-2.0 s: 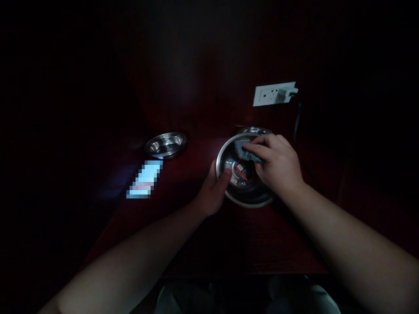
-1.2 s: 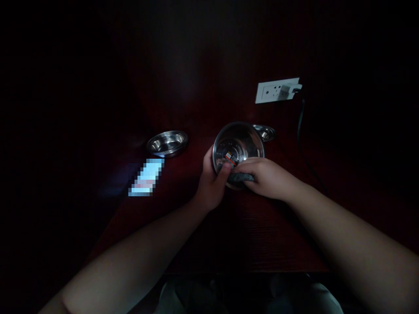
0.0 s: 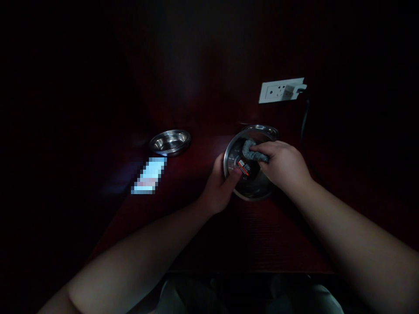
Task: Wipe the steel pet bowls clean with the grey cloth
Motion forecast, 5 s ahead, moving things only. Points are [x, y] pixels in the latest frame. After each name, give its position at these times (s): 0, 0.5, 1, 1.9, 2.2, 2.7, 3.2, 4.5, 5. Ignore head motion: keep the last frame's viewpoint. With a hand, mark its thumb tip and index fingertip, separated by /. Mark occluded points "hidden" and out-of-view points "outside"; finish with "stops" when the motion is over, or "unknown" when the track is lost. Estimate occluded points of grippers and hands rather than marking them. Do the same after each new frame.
deep steel pet bowl: [253, 163] [245, 159] [246, 158] [244, 157] [244, 157] [244, 158] [244, 159] [243, 157] [231, 150]
grey cloth: [253, 153] [249, 166] [247, 179] [245, 172] [247, 166] [245, 176] [248, 164] [244, 173] [240, 169]
left hand: [241, 168]/[236, 152] [236, 165]/[226, 148] [236, 165]/[227, 148] [234, 163]/[224, 147] [233, 163]/[224, 147] [233, 163]/[224, 148] [233, 163]/[225, 149] [231, 162]/[224, 148] [216, 152]/[212, 147]
right hand: [258, 158]/[248, 150] [255, 170]/[244, 169] [249, 182]/[235, 182] [250, 175]/[238, 172] [253, 170]/[242, 167] [246, 180]/[236, 179] [254, 168]/[246, 166] [247, 177]/[238, 177] [255, 172]/[234, 164]

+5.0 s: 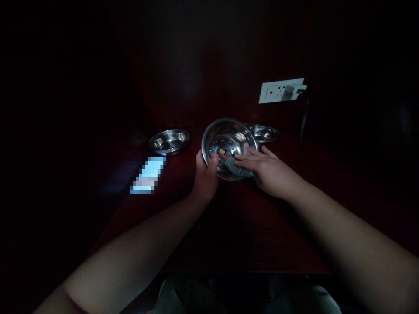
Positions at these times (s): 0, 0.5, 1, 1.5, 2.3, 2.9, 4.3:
deep steel pet bowl: [230, 150] [224, 148] [230, 150] [236, 154] [243, 152] [235, 149] [244, 157]
grey cloth: [239, 168] [235, 171] [236, 170] [235, 178] [259, 148] [278, 125] [239, 164]
left hand: [215, 151]/[211, 147] [206, 149]/[206, 148] [215, 153]/[211, 147] [223, 157]/[216, 146] [237, 170]/[225, 141] [225, 156]/[215, 141] [224, 160]/[224, 149]
right hand: [254, 172]/[232, 164] [246, 178]/[227, 166] [247, 177]/[231, 167] [241, 185]/[225, 181] [262, 140]/[262, 140] [273, 142]/[268, 122] [239, 163]/[228, 153]

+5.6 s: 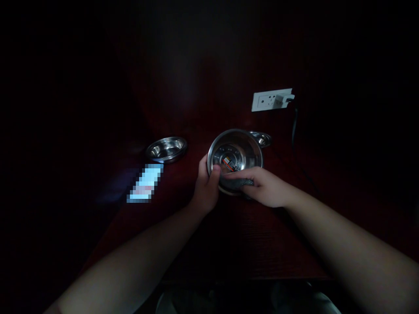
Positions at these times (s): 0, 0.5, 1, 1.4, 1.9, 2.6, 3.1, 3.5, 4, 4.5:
left hand: [217, 163]/[215, 154] [217, 163]/[216, 155] [216, 163]/[215, 154] [216, 162]/[216, 156] [216, 163]/[217, 158] [220, 165]/[219, 158] [220, 168]/[218, 159] [220, 169]/[218, 159] [220, 170]/[219, 162] [224, 171]/[218, 158]
right hand: [240, 186]/[221, 179] [242, 189]/[219, 178] [245, 189]/[225, 185] stops

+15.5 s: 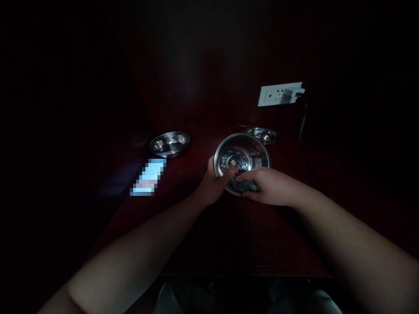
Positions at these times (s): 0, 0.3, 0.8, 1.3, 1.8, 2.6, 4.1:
grey cloth: [244, 185] [244, 186] [245, 186] [245, 186] [247, 167] [246, 181] [246, 184]
right hand: [244, 194]/[235, 186] [245, 194]/[232, 183] [244, 195]/[233, 187] [243, 194]/[232, 185] [253, 172]/[238, 163] [250, 185]/[237, 183] [242, 199]/[235, 186]

